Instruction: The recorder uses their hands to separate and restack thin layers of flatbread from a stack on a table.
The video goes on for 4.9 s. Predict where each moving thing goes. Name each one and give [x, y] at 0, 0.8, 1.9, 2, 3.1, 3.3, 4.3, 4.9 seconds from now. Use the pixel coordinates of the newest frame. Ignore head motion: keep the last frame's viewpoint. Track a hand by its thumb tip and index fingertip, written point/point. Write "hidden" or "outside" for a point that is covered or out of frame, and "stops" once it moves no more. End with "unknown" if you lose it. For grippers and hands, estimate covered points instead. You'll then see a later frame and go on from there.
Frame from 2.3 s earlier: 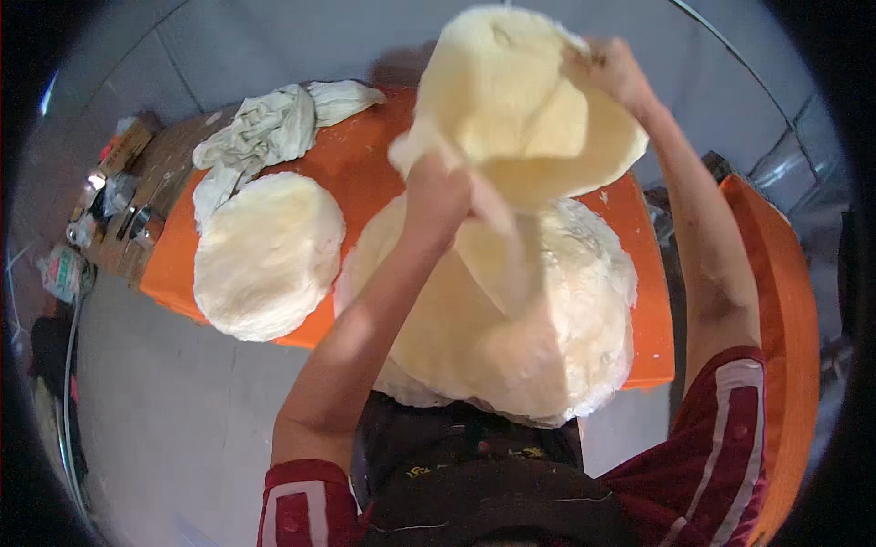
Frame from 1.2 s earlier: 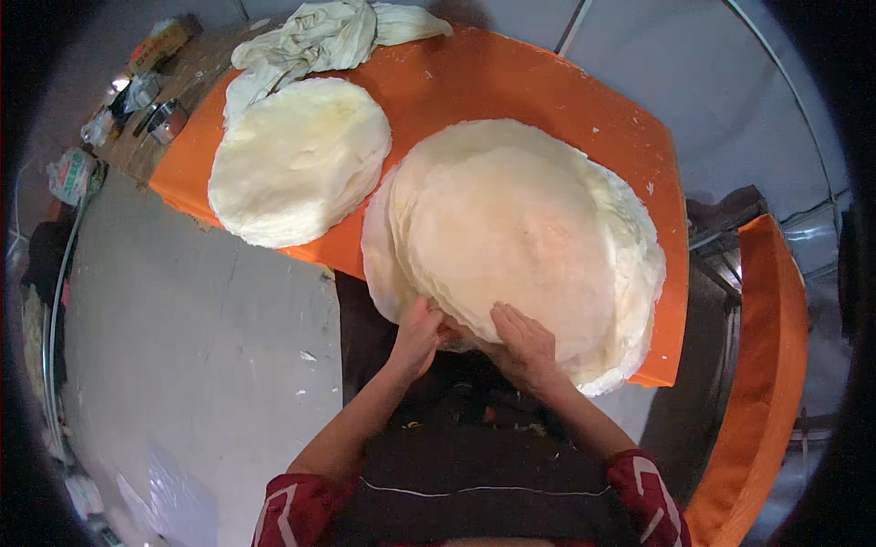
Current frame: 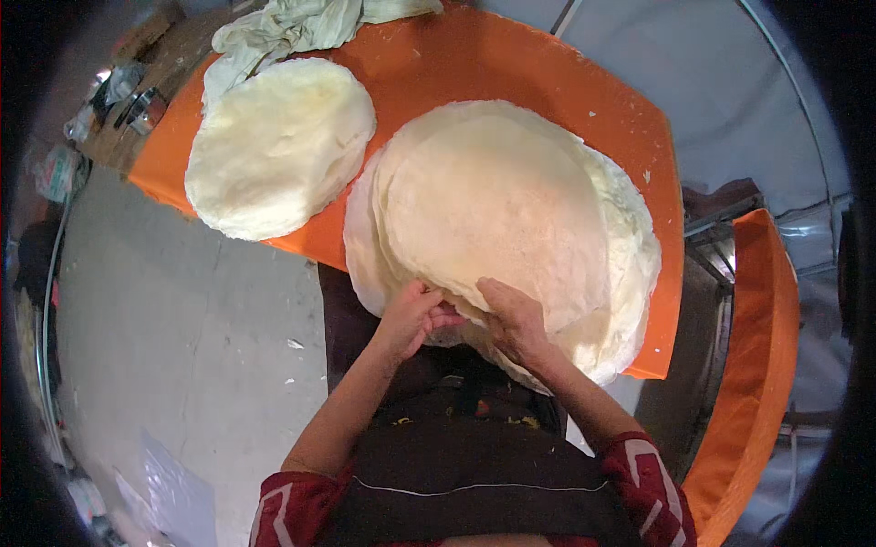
bunch of thin flatbread sheets: [495, 219] [501, 211] [504, 209] [502, 208] [489, 211] [531, 196] [587, 195] [544, 177]
left hand: [444, 286]/[455, 279] [479, 294]/[464, 261] [430, 265]/[442, 260] [428, 265]/[441, 260] [429, 263]/[425, 245] [432, 266]/[428, 250] [427, 295]/[422, 268] [433, 320]/[433, 289]
right hand: [492, 306]/[488, 287] [491, 318]/[490, 276] [496, 294]/[490, 286] [496, 294]/[491, 286] [458, 269]/[459, 243] [597, 187]/[591, 170] [638, 169]/[633, 157] [551, 246]/[530, 228]

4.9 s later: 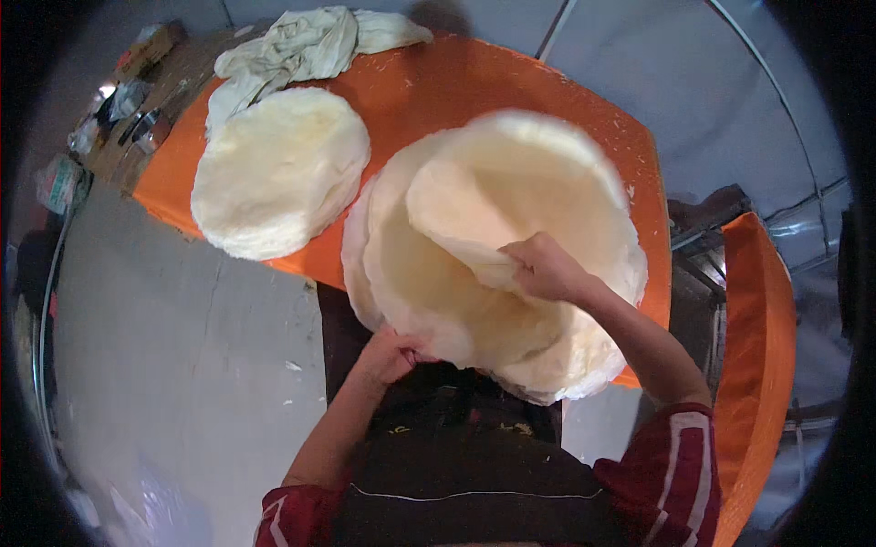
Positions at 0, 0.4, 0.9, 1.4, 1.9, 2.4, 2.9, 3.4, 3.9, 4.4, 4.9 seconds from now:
bunch of thin flatbread sheets: [517, 198] [485, 217] [507, 225] [458, 235] [461, 232] [488, 227] [484, 222] [261, 156] [275, 172] stops
bunch of thin flatbread sheets: hidden hidden hidden hidden hidden hidden hidden [405, 213] [405, 213] [467, 213] [548, 160]
left hand: [423, 337]/[422, 309] [424, 360]/[425, 346] [420, 229]/[387, 192] [382, 301]/[394, 304] [382, 280]/[401, 276] [408, 273]/[392, 250] [395, 221]/[379, 204] [200, 193]/[195, 192] [276, 265]/[272, 258] [411, 313]/[402, 291] [456, 295]/[442, 276]
right hand: [529, 261]/[509, 246] [533, 266]/[516, 248] [506, 291]/[490, 263] [438, 305]/[436, 293] [437, 296]/[434, 264] [619, 211]/[610, 197] [575, 232]/[573, 205] [356, 116]/[361, 105] [429, 243]/[440, 179] [472, 287]/[464, 274] [560, 237]/[553, 222]

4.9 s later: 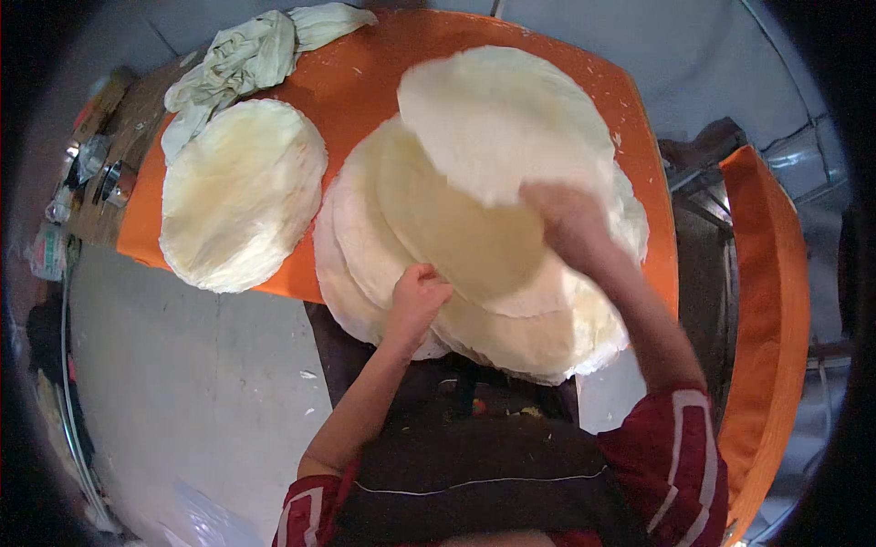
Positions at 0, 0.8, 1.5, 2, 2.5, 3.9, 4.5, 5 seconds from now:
bunch of thin flatbread sheets: [509, 134] [628, 111] [526, 257] [532, 244] [624, 182] [556, 205] [547, 237] [631, 121]
left hand: [445, 288]/[429, 267] [437, 318]/[421, 296] [483, 323]/[476, 308] [474, 314]/[468, 297] [467, 299]/[470, 288] [469, 311]/[466, 297] [504, 336]/[513, 309] [501, 313]/[498, 287]
right hand: [546, 212]/[536, 196] [657, 154]/[641, 126] [495, 342]/[504, 306] [512, 311]/[511, 298] [679, 156]/[676, 148] [565, 267]/[561, 264] [548, 320]/[539, 291] [680, 124]/[672, 127]

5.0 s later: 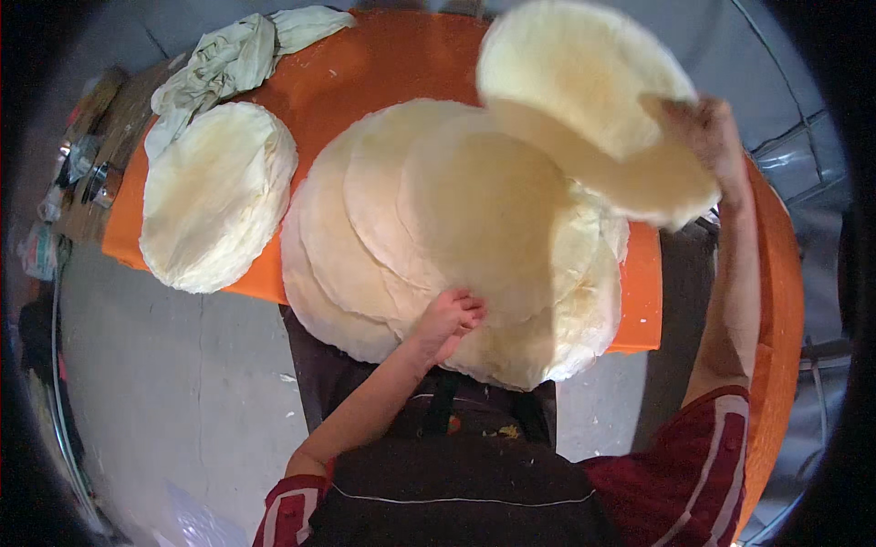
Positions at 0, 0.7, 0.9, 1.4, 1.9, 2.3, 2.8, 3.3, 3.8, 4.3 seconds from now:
bunch of thin flatbread sheets: [595, 109] [496, 199] [495, 174] [454, 149] [450, 166] [438, 177] [442, 169] [544, 61] [629, 27] [459, 113]
left hand: [469, 316]/[468, 289] [464, 280]/[478, 248] [432, 258]/[427, 236] [379, 252]/[369, 247] [408, 255]/[411, 237] [404, 240]/[404, 224] [411, 247]/[411, 229] [411, 237]/[409, 232] [404, 239]/[404, 234] [404, 258]/[406, 235]
right hand: [656, 115]/[648, 119] [496, 275]/[493, 242] [532, 247]/[530, 229] [487, 221]/[475, 212] [454, 235]/[449, 225] [418, 250]/[425, 231] [422, 256]/[420, 217] [609, 23]/[607, 24] outside [512, 149]/[498, 134]

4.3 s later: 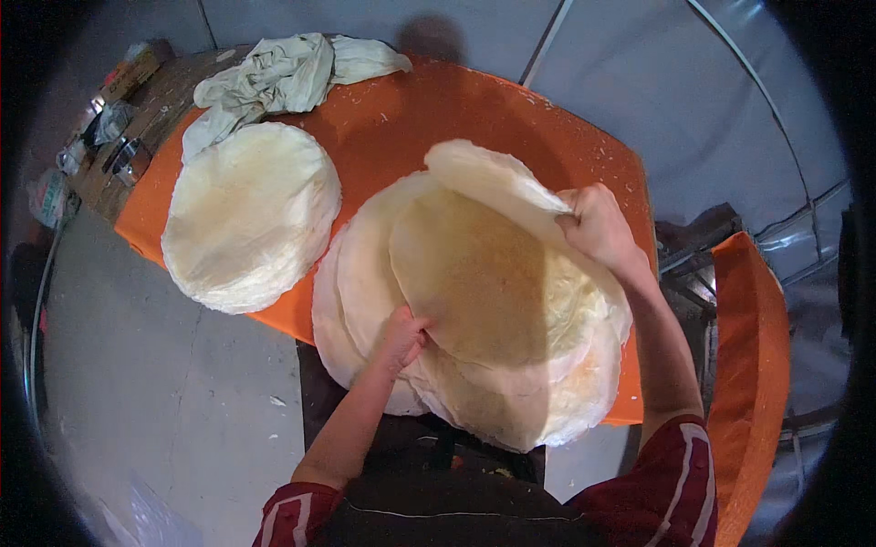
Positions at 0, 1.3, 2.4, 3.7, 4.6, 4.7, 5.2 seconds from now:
bunch of thin flatbread sheets: [513, 198] [476, 271] [466, 292] [447, 287] [569, 153] [523, 219] [462, 283]
left hand: [433, 320]/[437, 298] [391, 303]/[393, 291] [362, 296]/[364, 293] [398, 335]/[383, 301] [375, 324]/[373, 312] [378, 316]/[382, 305] [390, 301]/[384, 282]
right hand: [554, 241]/[543, 224] [628, 270]/[614, 255] [543, 315]/[569, 302] [437, 373]/[441, 344] [572, 212]/[566, 193] [502, 298]/[496, 265] [501, 420]/[508, 390]

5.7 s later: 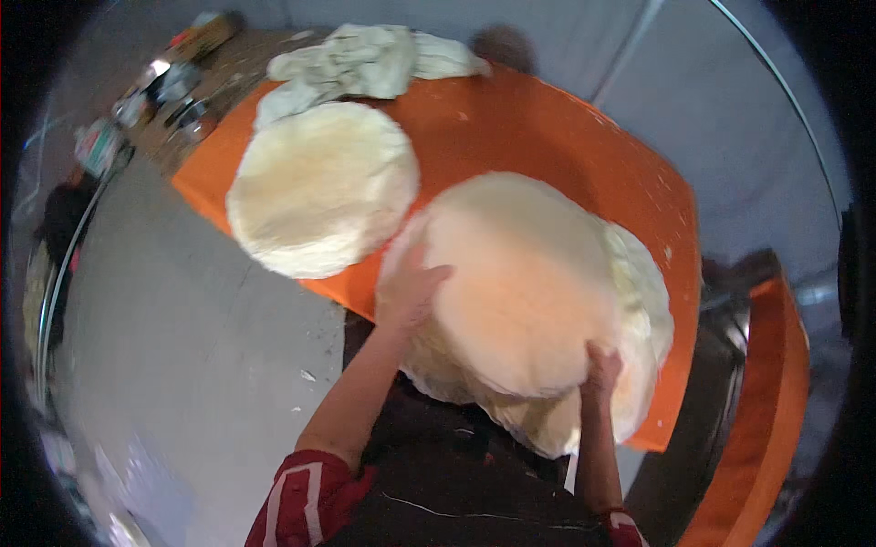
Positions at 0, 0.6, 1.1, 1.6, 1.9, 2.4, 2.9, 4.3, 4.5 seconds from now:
bunch of thin flatbread sheets: [517, 280] [314, 158] [319, 186] stops
bunch of thin flatbread sheets: hidden [481, 269] [481, 269] [568, 316] [596, 327] [657, 338] [596, 367] [590, 359] [680, 352]
left hand: [447, 268]/[439, 241] [250, 195]/[236, 181] [307, 277]/[292, 264] [488, 365]/[481, 346] [498, 370]/[493, 348] [488, 376]/[477, 353] [516, 414]/[524, 396] [531, 391]/[538, 376] [476, 360]/[458, 335]
right hand: [590, 341]/[596, 329] [413, 158]/[418, 147] [500, 267]/[532, 229] [522, 384]/[535, 355] [563, 336]/[562, 324] [604, 378]/[598, 357] [534, 422]/[544, 408] [547, 411]/[554, 395] [707, 326]/[697, 320]

